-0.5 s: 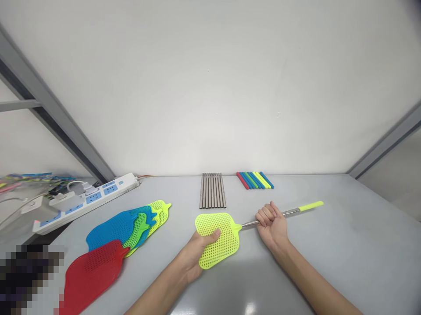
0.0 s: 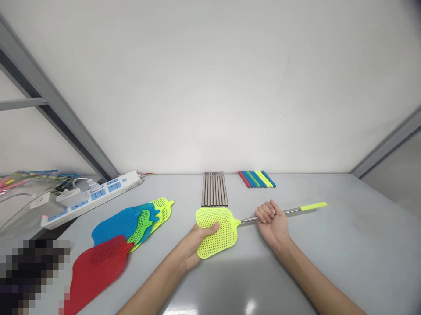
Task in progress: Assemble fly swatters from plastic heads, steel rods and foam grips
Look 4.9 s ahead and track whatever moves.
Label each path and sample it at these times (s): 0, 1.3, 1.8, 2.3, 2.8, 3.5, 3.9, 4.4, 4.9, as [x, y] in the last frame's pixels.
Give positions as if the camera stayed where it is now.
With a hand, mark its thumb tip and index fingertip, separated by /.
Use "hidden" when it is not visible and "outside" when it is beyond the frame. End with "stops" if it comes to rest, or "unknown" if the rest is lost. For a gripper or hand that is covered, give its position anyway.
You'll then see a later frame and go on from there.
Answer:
neon yellow fly swatter: [243, 221] [223, 212] [227, 213] [226, 213] [228, 216] [230, 217] [234, 218] stops
left hand: [221, 224]/[224, 218] [193, 203]/[202, 204] [201, 207]/[207, 206] [205, 211]/[208, 207] [206, 212]/[209, 209] [208, 214]/[211, 211] [212, 215]/[215, 213] stops
right hand: [270, 201]/[276, 214] [282, 198]/[289, 207] [284, 200]/[292, 209] [286, 200]/[292, 208] [287, 201]/[292, 209] [286, 202]/[291, 212] [283, 202]/[289, 213] [282, 202]/[286, 213] [280, 201]/[285, 213]

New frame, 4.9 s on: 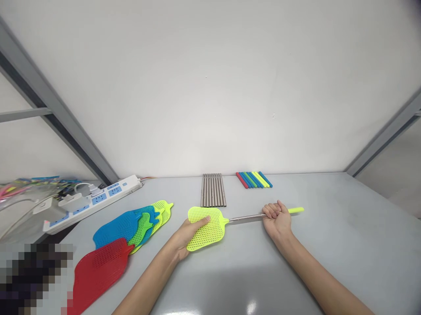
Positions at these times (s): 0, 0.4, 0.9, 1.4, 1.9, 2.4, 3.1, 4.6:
right hand: [276, 201]/[280, 212] [274, 201]/[279, 213] [275, 201]/[278, 212] [273, 201]/[277, 211] [288, 196]/[292, 201] [295, 201]/[297, 209] [286, 202]/[288, 212] [278, 201]/[285, 207]

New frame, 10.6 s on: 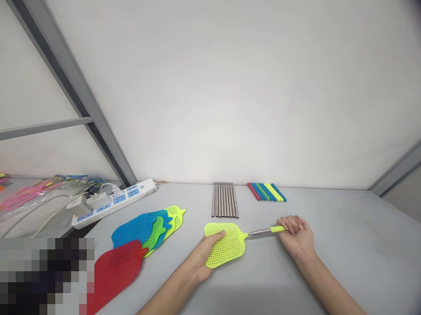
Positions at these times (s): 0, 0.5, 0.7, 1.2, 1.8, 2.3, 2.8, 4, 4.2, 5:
neon yellow fly swatter: [249, 234] [244, 228] [242, 228] [243, 228] [247, 234] [239, 221] [220, 199] [220, 222] stops
left hand: [226, 231]/[231, 232] [220, 223]/[225, 224] [220, 222]/[225, 223] [222, 224]/[226, 222] [228, 229]/[230, 227] [216, 217]/[220, 216] [190, 210]/[209, 196] [224, 223]/[231, 230] [225, 225]/[233, 228] [219, 218]/[233, 223]
right hand: [295, 217]/[301, 230] [287, 216]/[296, 226] [285, 216]/[294, 225] [287, 217]/[294, 228] [293, 217]/[299, 231] [284, 209]/[284, 214] [264, 217]/[256, 217] [242, 250]/[238, 265] [242, 254]/[235, 269] [239, 248]/[226, 253]

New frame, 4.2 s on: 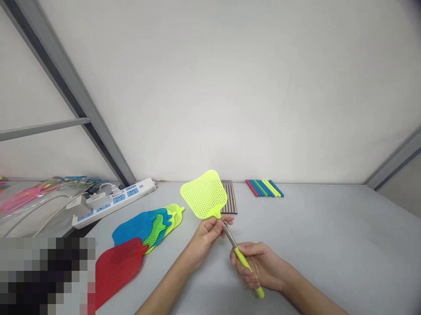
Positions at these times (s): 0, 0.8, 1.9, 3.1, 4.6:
neon yellow fly swatter: [220, 220] [220, 218] [229, 228] [252, 205] [317, 209]
left hand: [223, 221]/[231, 223] [218, 214]/[231, 218] [231, 224]/[238, 228] [267, 281]/[272, 250] [254, 261]/[261, 246]
right hand: [240, 248]/[234, 262] [237, 242]/[225, 247] [239, 240]/[233, 254] [257, 214]/[249, 214] [294, 205]/[297, 208]

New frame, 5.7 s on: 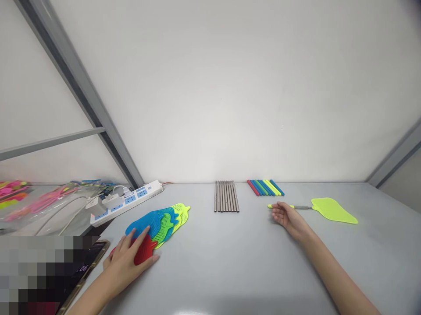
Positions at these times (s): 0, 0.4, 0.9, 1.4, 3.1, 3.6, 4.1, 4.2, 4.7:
red plastic swatter head: [133, 255] [131, 256] [175, 250] [204, 235] [206, 241] [203, 241] [201, 243] [201, 242] [204, 239]
steel rod: [236, 196] [236, 196] [236, 196] [237, 196] hidden [270, 225] [264, 227] [264, 227] [261, 222]
left hand: [155, 251]/[148, 229] [159, 244]/[148, 224] [195, 232]/[195, 227] [217, 214]/[219, 221] [222, 223]/[222, 232] [226, 230]/[222, 241] [222, 234]/[220, 244] [223, 234]/[220, 243] [229, 230]/[229, 238]
right hand: [277, 204]/[274, 206] [268, 206]/[264, 209] [254, 211]/[246, 207] [261, 205]/[253, 201] unknown

